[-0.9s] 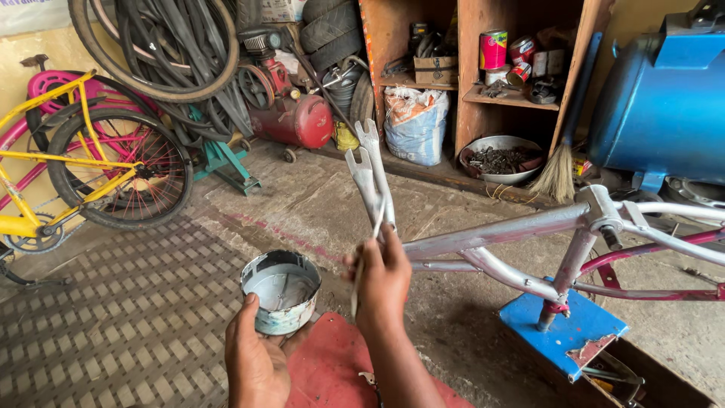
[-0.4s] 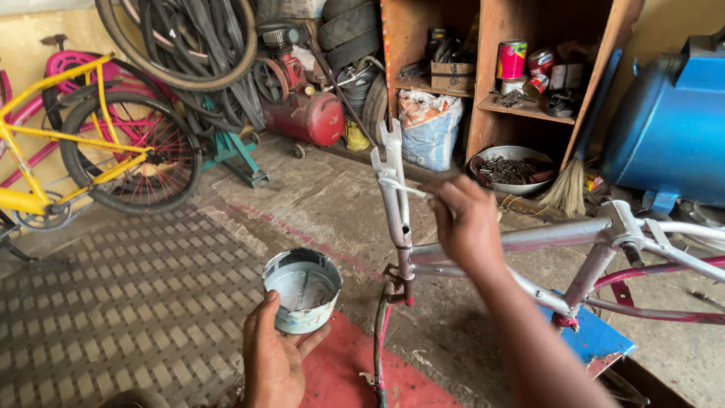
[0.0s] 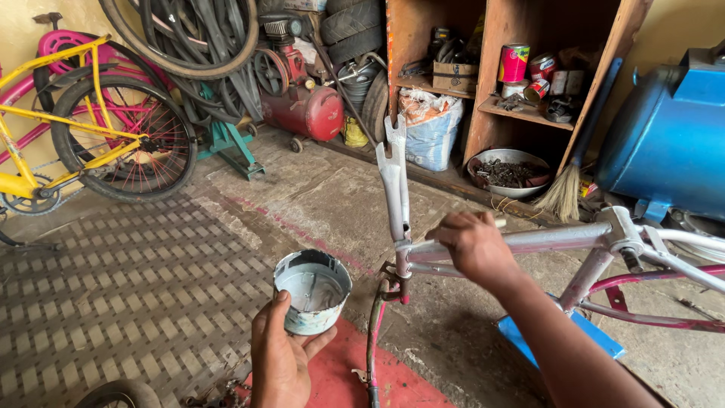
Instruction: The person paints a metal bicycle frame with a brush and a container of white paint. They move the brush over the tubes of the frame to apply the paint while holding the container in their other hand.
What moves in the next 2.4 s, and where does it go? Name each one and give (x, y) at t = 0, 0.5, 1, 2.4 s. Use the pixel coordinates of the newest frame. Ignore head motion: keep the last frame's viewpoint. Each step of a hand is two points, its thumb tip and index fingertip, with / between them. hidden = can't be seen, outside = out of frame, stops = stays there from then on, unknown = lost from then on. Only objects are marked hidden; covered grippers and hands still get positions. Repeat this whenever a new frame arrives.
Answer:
round paint container: (312, 292) (321, 285) (329, 286) (477, 290)
small white paint brush: (455, 235) (428, 226) (413, 256) (611, 281)
left hand: (281, 293)/(297, 288) (291, 287)/(302, 283) (300, 290)/(311, 283) (436, 271)/(458, 277)
right hand: (444, 239)/(430, 236) (432, 241)/(425, 230) (417, 269)/(416, 254) (578, 289)/(572, 293)

